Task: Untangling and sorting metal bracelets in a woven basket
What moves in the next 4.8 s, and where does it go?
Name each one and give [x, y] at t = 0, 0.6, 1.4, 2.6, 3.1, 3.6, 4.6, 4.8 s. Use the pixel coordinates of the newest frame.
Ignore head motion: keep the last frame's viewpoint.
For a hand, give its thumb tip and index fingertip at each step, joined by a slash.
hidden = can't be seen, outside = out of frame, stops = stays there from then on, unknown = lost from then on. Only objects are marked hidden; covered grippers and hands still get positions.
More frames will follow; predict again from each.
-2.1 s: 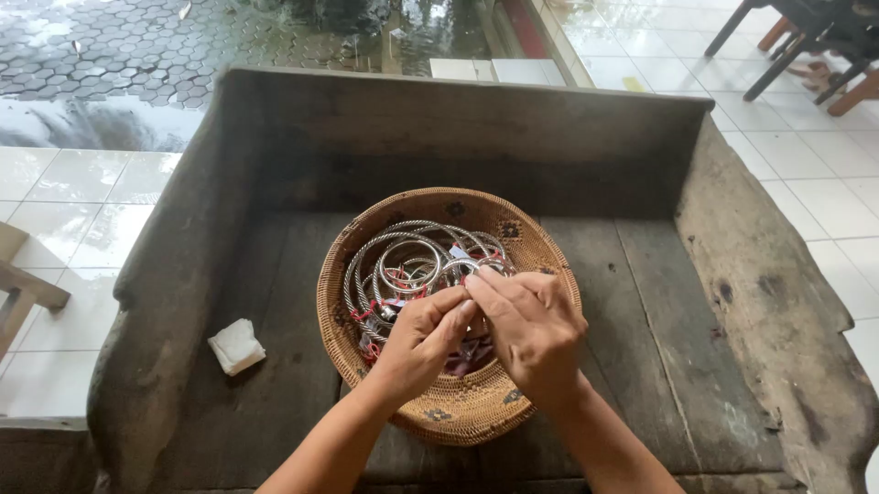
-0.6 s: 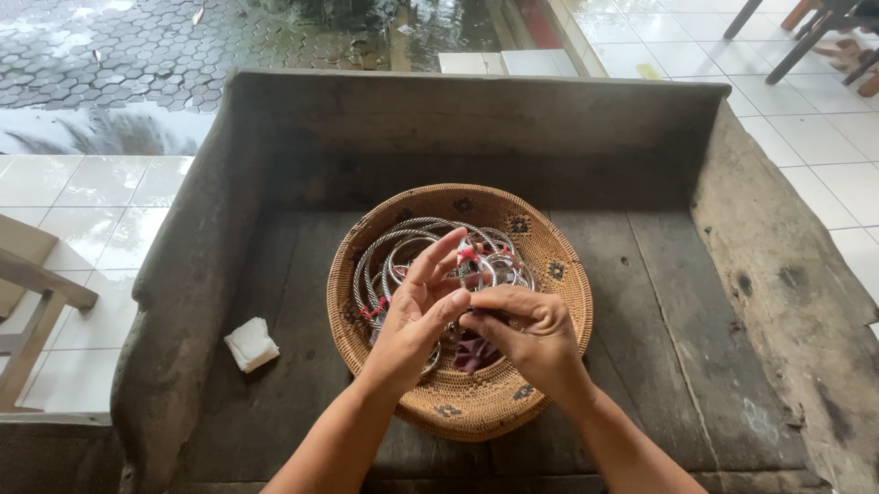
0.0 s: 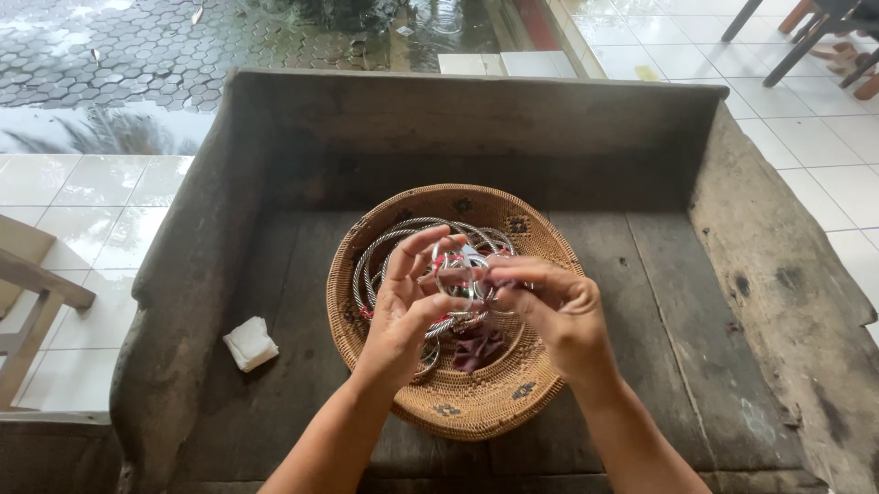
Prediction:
silver bangle with red thread: [457, 285] [463, 282] [440, 268] [480, 285] [500, 295] [487, 281] [450, 293] [459, 284]
small purple polishing cloth: [494, 285] [531, 256] hidden [486, 276] [503, 265] [500, 270] [466, 306] [470, 295]
left hand: [453, 297]/[447, 227] [474, 310]/[464, 235] [452, 281]/[434, 222] [489, 315]/[477, 241] [498, 314]/[499, 252] [498, 308]/[471, 223] [444, 260]/[457, 231] [469, 274]/[474, 244]
right hand: [497, 295]/[494, 276] [520, 284]/[526, 265] [502, 375]/[490, 373] [489, 283]/[493, 275] [497, 273]/[504, 260] [505, 273]/[510, 262] [473, 317]/[470, 309] [473, 302]/[471, 289]

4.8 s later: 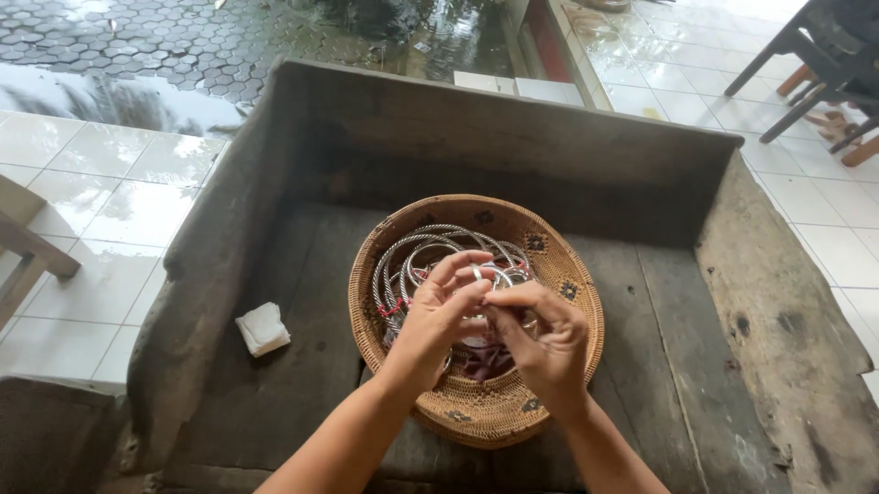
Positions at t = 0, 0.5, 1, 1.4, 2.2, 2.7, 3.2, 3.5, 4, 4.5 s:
silver bangle with red thread: [478, 295] [471, 290] [469, 288] [467, 287] [473, 293] [500, 293] [496, 299] [499, 309] [496, 314] [503, 322]
small purple polishing cloth: [488, 306] [487, 304] [487, 303] [487, 300] [490, 310] [532, 295] [526, 298] [519, 303] [519, 309] [526, 324]
left hand: [489, 286]/[495, 258] [486, 276]/[479, 242] [485, 270]/[480, 246] [481, 271]/[476, 244] [472, 271]/[478, 254] [480, 279]/[492, 277] [487, 297]/[492, 295] [500, 302]/[504, 304] [499, 310]/[502, 317] [494, 313]/[499, 321]
right hand: [490, 314]/[490, 300] [480, 309]/[482, 302] [485, 313]/[488, 302] [487, 321]/[492, 312] [482, 324]/[491, 311] [533, 294]/[546, 288] [537, 294]/[532, 284] [522, 307]/[522, 295] [526, 315]/[526, 303] [528, 335]/[533, 321]

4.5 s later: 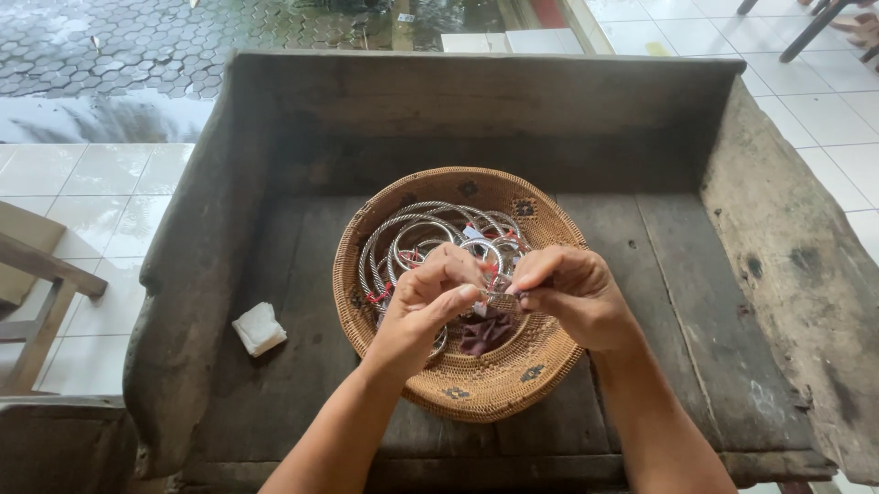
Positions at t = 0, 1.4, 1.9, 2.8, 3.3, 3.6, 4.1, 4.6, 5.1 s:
silver bangle with red thread: [492, 296] [461, 275] [484, 280] [490, 302] [492, 286] [477, 280] [467, 284] [481, 306] [466, 287]
small purple polishing cloth: [519, 295] [484, 294] [488, 265] [491, 270] [491, 257] [488, 266] [496, 304] [472, 296] [472, 289]
left hand: [477, 290]/[485, 296] [465, 274]/[466, 214] [475, 280]/[491, 231] [495, 301]/[507, 269] [502, 333]/[498, 256] [494, 324]/[488, 242] [482, 327]/[479, 235] [493, 338]/[503, 269] [483, 330]/[479, 237]
right hand: [522, 305]/[525, 291] [493, 281]/[493, 272] [487, 279]/[494, 265] [497, 275]/[502, 278] [493, 270]/[507, 264] [485, 271]/[495, 264] [497, 288]/[504, 281] [464, 295]/[473, 282] [470, 284]/[473, 280]

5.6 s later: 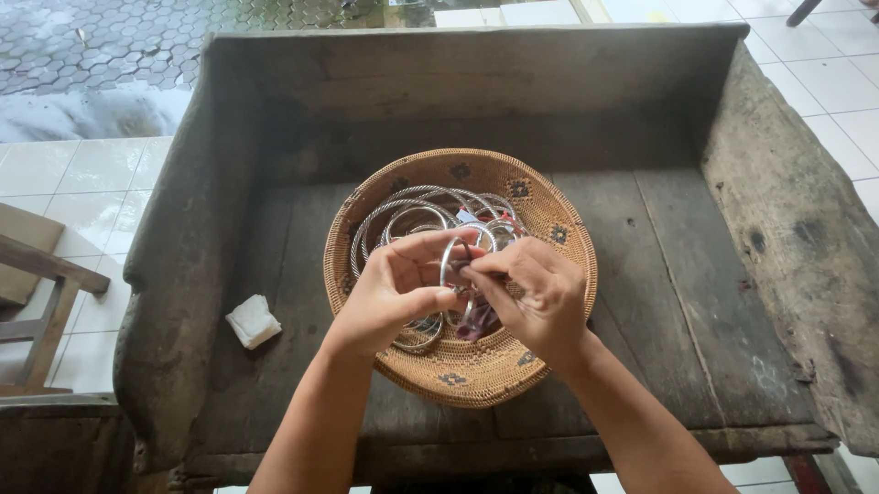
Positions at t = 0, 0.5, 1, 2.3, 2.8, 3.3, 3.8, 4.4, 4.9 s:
silver bangle with red thread: [457, 273] [454, 297] [460, 297] [466, 283] [464, 282] [464, 291] [450, 312] [472, 254] [465, 278]
small purple polishing cloth: [463, 266] [469, 259] [464, 267] [467, 267] [473, 266] [477, 262] [474, 277] [484, 263] [473, 274]
left hand: [454, 298]/[470, 236] [442, 264]/[480, 252] [446, 256]/[478, 237] [492, 321]/[481, 235] [487, 327]/[482, 241] [458, 311]/[479, 254] [427, 290]/[476, 292] [501, 331]/[457, 199] [498, 314]/[466, 228]
right hand: [473, 267]/[471, 269] [483, 263]/[488, 262] [472, 268]/[478, 262] [459, 276]/[469, 267] [471, 266]/[479, 263] [484, 263]/[488, 268] [478, 305]/[486, 290] [491, 271]/[507, 267] [477, 282]/[492, 279]

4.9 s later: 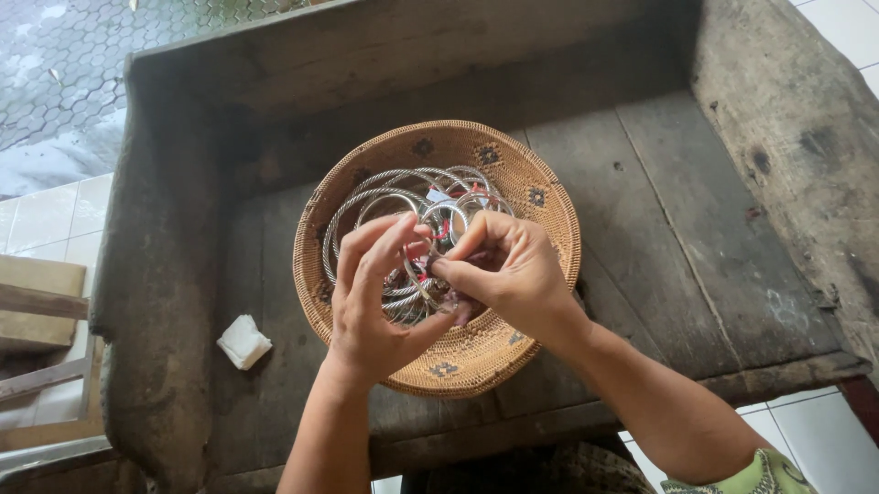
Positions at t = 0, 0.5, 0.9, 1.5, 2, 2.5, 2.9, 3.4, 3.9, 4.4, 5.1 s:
silver bangle with red thread: [427, 270] [417, 273] [425, 277] [437, 285] [419, 268] [437, 272] [436, 280] [437, 259] [439, 267] [432, 269] [436, 285]
small purple polishing cloth: [435, 265] [435, 263] [437, 259] [437, 254] [446, 283] [447, 255] [442, 247] [447, 231] [439, 248] [439, 249] [429, 254]
left hand: [472, 301]/[412, 219] [460, 316]/[412, 219] [463, 337]/[433, 222] [441, 327]/[452, 238] [448, 317]/[431, 215] [452, 320]/[443, 231] [434, 302]/[444, 227] [419, 275]/[436, 205] [460, 314]/[430, 216] [454, 323]/[434, 226] [423, 296]/[457, 256]
right hand: [442, 272]/[456, 267] [439, 274]/[450, 264] [438, 260]/[449, 253] [444, 249]/[452, 252] [459, 287]/[463, 279] [451, 267]/[448, 254] [450, 243]/[455, 249] [450, 237]/[450, 231] [435, 264]/[435, 258] [434, 260]/[440, 257] [441, 250]/[447, 252]

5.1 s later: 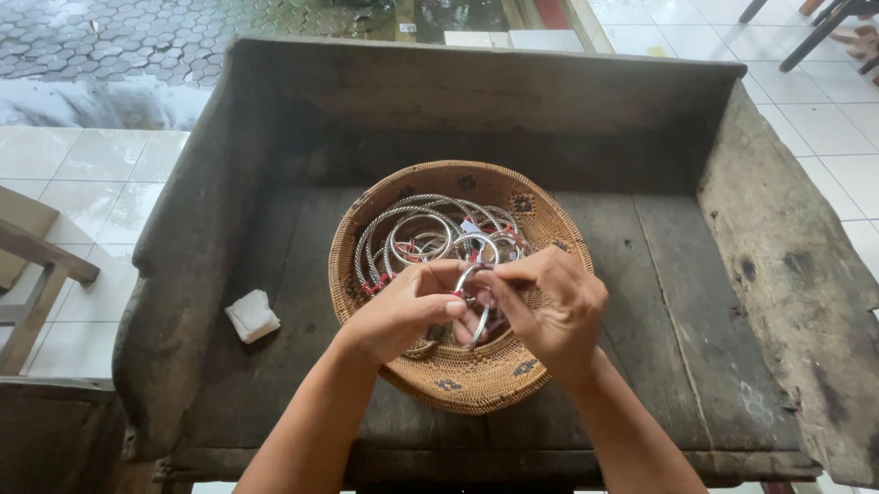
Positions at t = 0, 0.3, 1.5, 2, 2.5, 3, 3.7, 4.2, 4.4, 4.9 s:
silver bangle with red thread: [472, 303] [476, 288] [477, 300] [491, 261] [474, 290] [468, 286] [463, 278] [496, 297] stops
small purple polishing cloth: [477, 273] [484, 263] [488, 265] [500, 246] [472, 275] [474, 265] [495, 265] [508, 254] [502, 254] [492, 261]
left hand: [462, 310]/[489, 283] [479, 332]/[485, 274] [479, 325]/[495, 259] [505, 341]/[483, 207] [490, 316]/[488, 238] [496, 337]/[488, 243] [477, 330]/[485, 243] [485, 360]/[494, 293] [493, 346]/[491, 230] [492, 356]/[501, 268]
right hand: [488, 272]/[494, 275] [488, 267]/[498, 268] [487, 269]/[498, 271] [502, 251]/[501, 242] [471, 282]/[477, 265] [466, 270]/[480, 268] [505, 271]/[509, 267] [515, 262]/[512, 257] [509, 263]/[511, 262] [495, 269]/[508, 267]

